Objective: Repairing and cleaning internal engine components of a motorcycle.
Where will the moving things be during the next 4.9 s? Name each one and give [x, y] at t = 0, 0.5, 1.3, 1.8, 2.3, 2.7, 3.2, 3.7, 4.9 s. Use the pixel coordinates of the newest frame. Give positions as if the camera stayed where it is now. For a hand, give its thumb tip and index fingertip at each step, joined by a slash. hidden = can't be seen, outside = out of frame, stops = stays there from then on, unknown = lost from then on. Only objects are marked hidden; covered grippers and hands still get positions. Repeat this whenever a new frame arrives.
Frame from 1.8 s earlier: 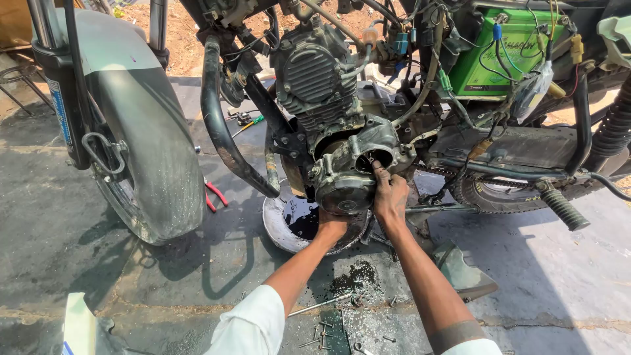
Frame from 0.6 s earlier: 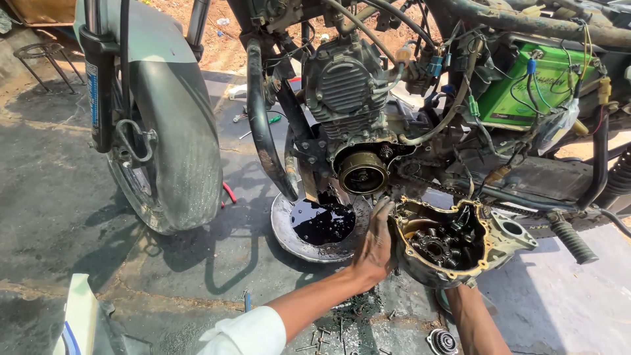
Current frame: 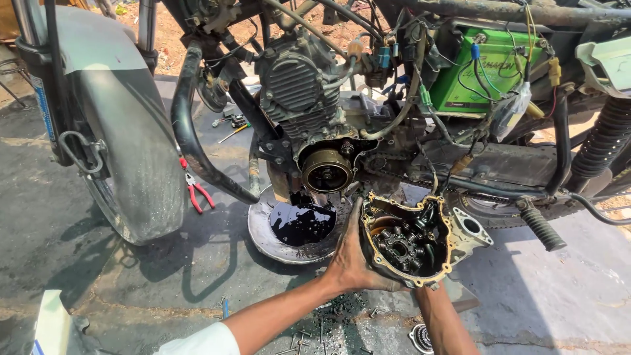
metal engine side cover with stator: [412, 240] [413, 240] [416, 284] [411, 257] [408, 290] [430, 286] [434, 283] [403, 260] [406, 261]
left hand: [403, 291]/[358, 195] [400, 286]/[359, 200] [406, 351]/[364, 250] [427, 326]/[375, 245] [415, 354]/[359, 250] [421, 342]/[363, 248] [417, 340]/[373, 271] [378, 306]/[357, 254] [371, 302]/[356, 256]
right hand: [456, 228]/[432, 221] [444, 234]/[425, 225] [519, 283]/[474, 259] [493, 247]/[470, 236] [482, 278]/[468, 252] [498, 263]/[483, 256] [489, 270]/[482, 265] [450, 258]/[441, 250] outside

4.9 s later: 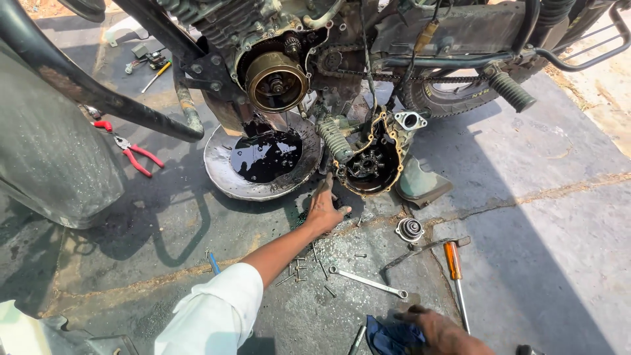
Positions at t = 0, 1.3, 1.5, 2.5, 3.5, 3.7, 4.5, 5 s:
metal engine side cover with stator: [375, 158] [384, 162] [384, 162] [384, 162] [373, 158] [371, 154] [366, 151] [357, 161]
blue cloth rag: [392, 336] [380, 344] [391, 340] [395, 336] [369, 339] [361, 334] [324, 310] [293, 290]
left hand: [351, 210]/[326, 173] outside/[369, 349] outside/[382, 323] [379, 351]/[370, 352] outside/[348, 351] unknown
right hand: [409, 339]/[398, 315] [375, 337]/[375, 335] [378, 330]/[382, 334] [391, 351]/[392, 352] [375, 188]/[370, 184] [379, 178]/[376, 176] [383, 176]/[382, 177] [375, 188]/[375, 183]

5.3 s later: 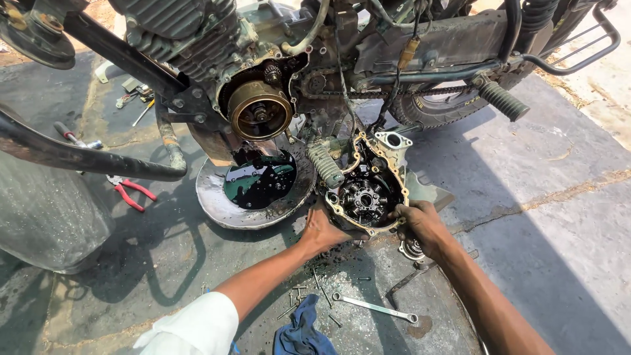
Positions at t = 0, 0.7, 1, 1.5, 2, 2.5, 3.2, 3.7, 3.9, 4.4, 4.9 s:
metal engine side cover with stator: [368, 190] [373, 190] [375, 190] [373, 192] [361, 194] [358, 188] [373, 172] stops
blue cloth rag: [302, 332] [302, 332] [302, 332] [302, 332] [302, 332] [302, 332] outside outside outside outside [410, 310]
left hand: [366, 244]/[338, 193] [370, 240]/[359, 205] [373, 243]/[358, 205] [370, 246]/[354, 202] [338, 230]/[333, 208] [339, 255]/[319, 207] [296, 344]/[301, 343] [293, 351]/[293, 344] [300, 352]/[299, 348] [342, 339]/[345, 331] [404, 328]/[401, 313]
right hand: [395, 212]/[392, 216] [396, 210]/[394, 214] [396, 210]/[395, 215] [395, 215]/[394, 217] [374, 222]/[380, 214] [371, 213]/[392, 203] [391, 194]/[404, 182] [387, 192]/[392, 188] [393, 196]/[395, 189] [396, 286]/[391, 271] [417, 320]/[418, 311]

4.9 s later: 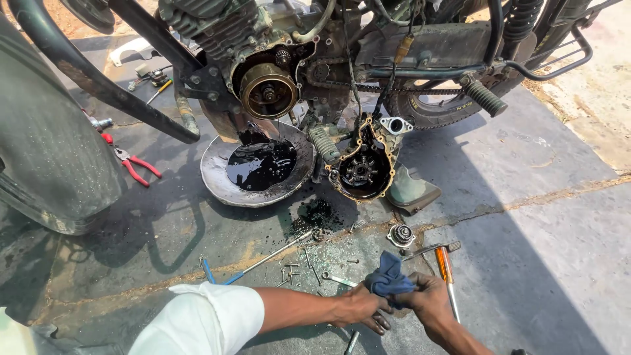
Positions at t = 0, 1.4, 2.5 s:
blue cloth rag: [389, 278] [344, 321] [345, 342]
left hand: [385, 303]/[383, 292] [348, 315]/[355, 312] [340, 336]/[346, 335]
right hand: [397, 297]/[399, 289] [360, 327]/[358, 318] [350, 349]/[355, 343]

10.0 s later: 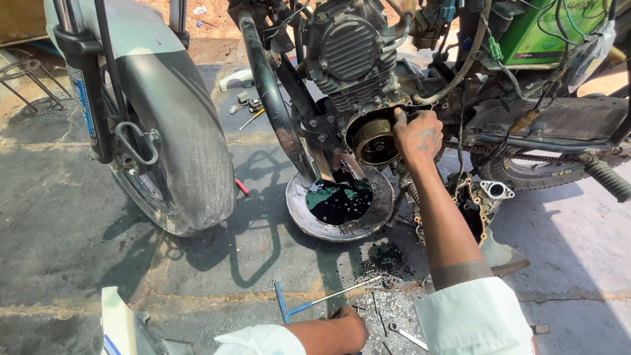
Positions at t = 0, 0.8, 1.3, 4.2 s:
blue cloth rag: hidden outside [407, 352] outside
left hand: [346, 348]/[349, 337] outside [401, 319]/[399, 330] outside
right hand: [395, 111]/[415, 121] [410, 131]/[420, 135] [416, 334]/[407, 333] [357, 183]/[369, 174]

